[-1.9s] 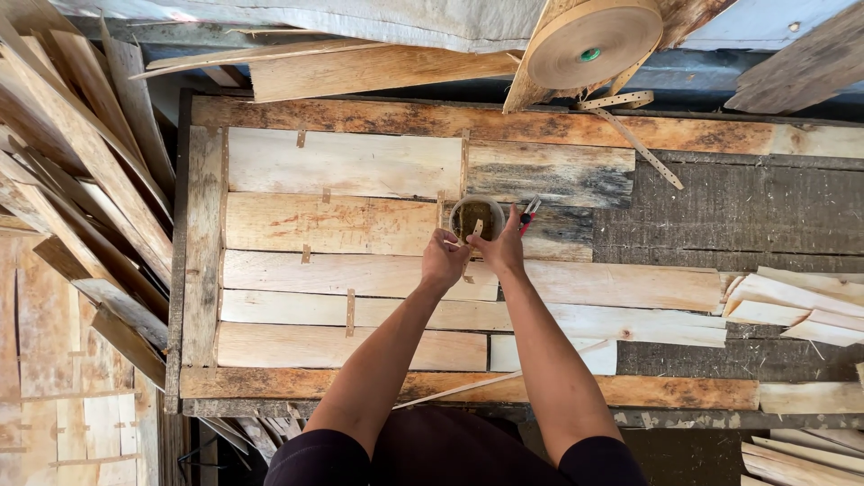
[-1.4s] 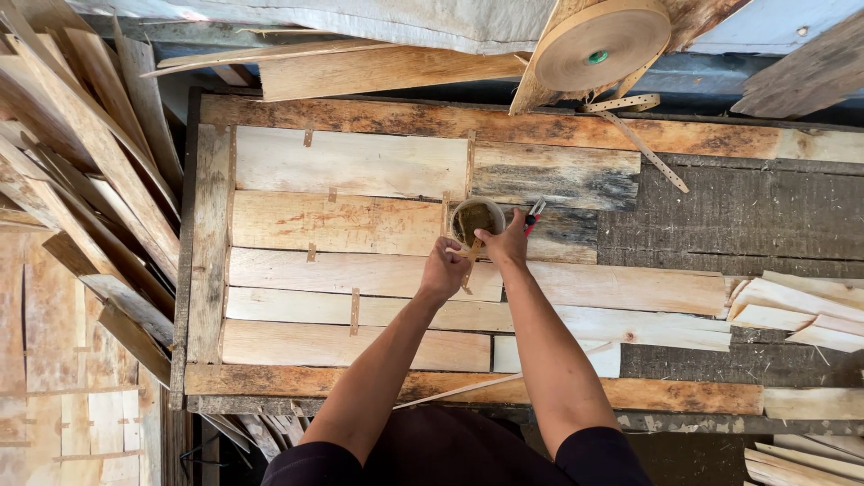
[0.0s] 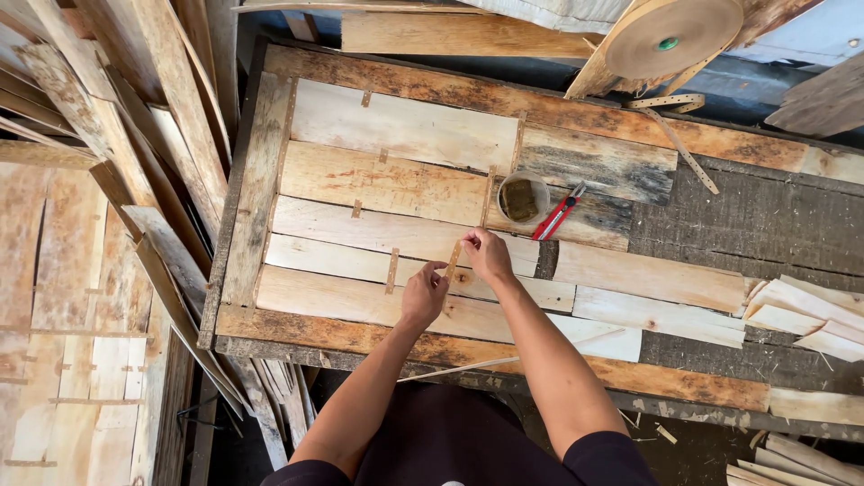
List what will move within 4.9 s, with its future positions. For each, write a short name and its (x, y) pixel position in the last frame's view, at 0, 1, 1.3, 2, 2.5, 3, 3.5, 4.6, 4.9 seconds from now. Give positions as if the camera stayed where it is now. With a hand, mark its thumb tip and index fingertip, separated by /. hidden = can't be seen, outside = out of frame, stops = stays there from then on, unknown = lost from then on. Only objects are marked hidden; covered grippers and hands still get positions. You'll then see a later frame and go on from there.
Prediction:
left hand: (446, 278)/(444, 266) (437, 248)/(445, 218) stops
right hand: (462, 242)/(465, 239) (459, 234)/(464, 232) (456, 224)/(460, 223) (455, 221)/(461, 220) (455, 222)/(466, 214) (454, 217)/(468, 214) (453, 224)/(468, 214) (452, 219)/(469, 212) (450, 233)/(468, 216)

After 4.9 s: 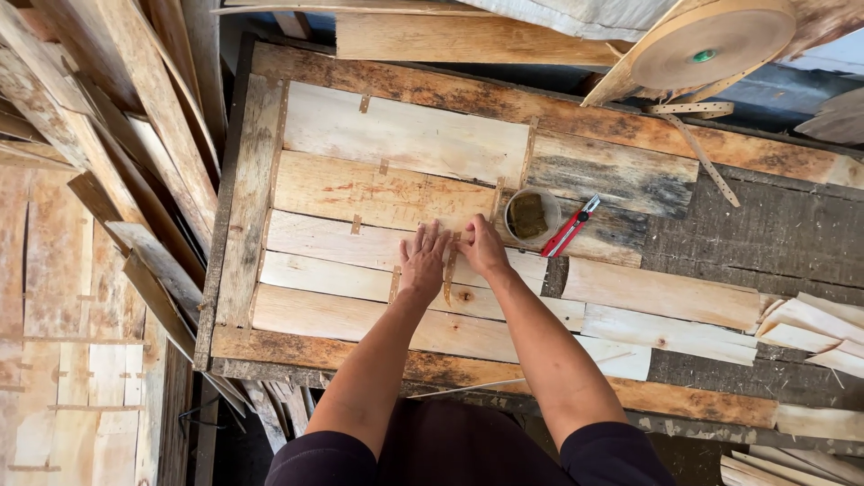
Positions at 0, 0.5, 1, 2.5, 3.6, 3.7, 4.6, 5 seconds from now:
perforated brown paper tape strip: (450, 270) (449, 265) hidden (433, 296) (431, 297) (434, 297) (438, 299) (429, 309)
left hand: (438, 264)/(448, 230) (453, 279)/(436, 289) (481, 315)/(474, 316) (431, 301)/(428, 303) (424, 310)/(419, 314) (425, 310)/(420, 314) (445, 323)/(428, 309) (449, 346)/(438, 330)
right hand: (453, 247)/(472, 230) (451, 248)/(471, 231) (447, 250)/(469, 232) (467, 253)/(468, 249) (475, 341)/(486, 336) (478, 340)/(486, 337) (553, 352)/(553, 343) (513, 412)/(518, 402)

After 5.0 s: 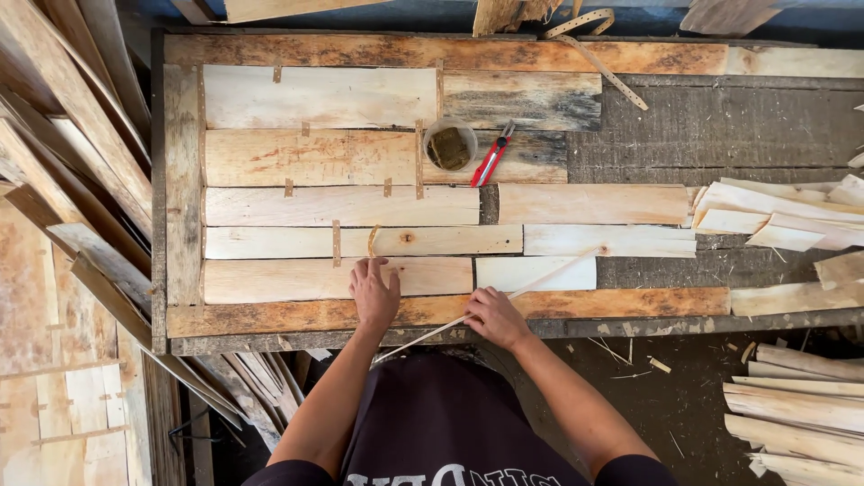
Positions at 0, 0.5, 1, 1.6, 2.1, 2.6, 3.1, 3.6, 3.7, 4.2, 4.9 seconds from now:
long thin wood sliver: (470, 316) (488, 341) hidden hidden hidden hidden hidden hidden hidden hidden hidden
left hand: (395, 274)/(384, 261) (402, 306)/(397, 290) (429, 312)/(427, 299) (475, 303)/(469, 278) (478, 290)/(470, 266) (466, 292)/(471, 266) (474, 278)/(473, 247) (473, 275)/(471, 247) (474, 275)/(471, 246) (475, 276)/(471, 249) (475, 281)/(471, 254)
right hand: (466, 324)/(469, 315) (441, 356)/(444, 353) (449, 350)/(447, 341) (563, 296)/(579, 281) (571, 295)/(583, 277) (570, 295)/(580, 278) (571, 288)/(583, 272) stops

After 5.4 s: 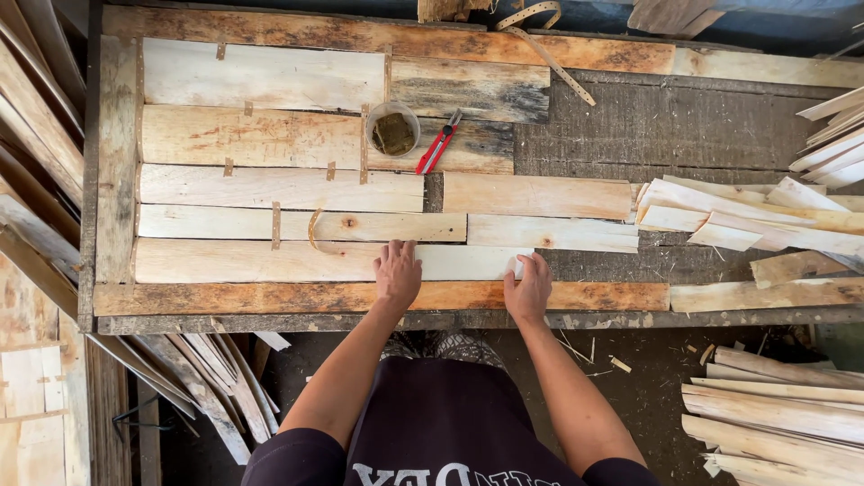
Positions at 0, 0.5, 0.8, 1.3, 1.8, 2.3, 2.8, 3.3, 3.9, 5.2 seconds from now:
red utility knife: (437, 143) (437, 143) (437, 143) (437, 143) (447, 139) (477, 140) (484, 197) (446, 210) (431, 204) (441, 207)
left hand: (419, 264)/(413, 242) (431, 245)/(426, 223) (431, 236)/(423, 219) (424, 237)/(426, 220) (421, 236)/(424, 219) (421, 240)/(414, 211) stops
right hand: (509, 272)/(520, 256) (501, 232)/(506, 212) (493, 204)/(496, 199) (443, 149)/(449, 135) (438, 142)/(460, 129) (471, 144)/(484, 138) (487, 210)/(487, 197) (461, 218)/(443, 202) (449, 214)/(427, 200) (463, 211)/(437, 203)

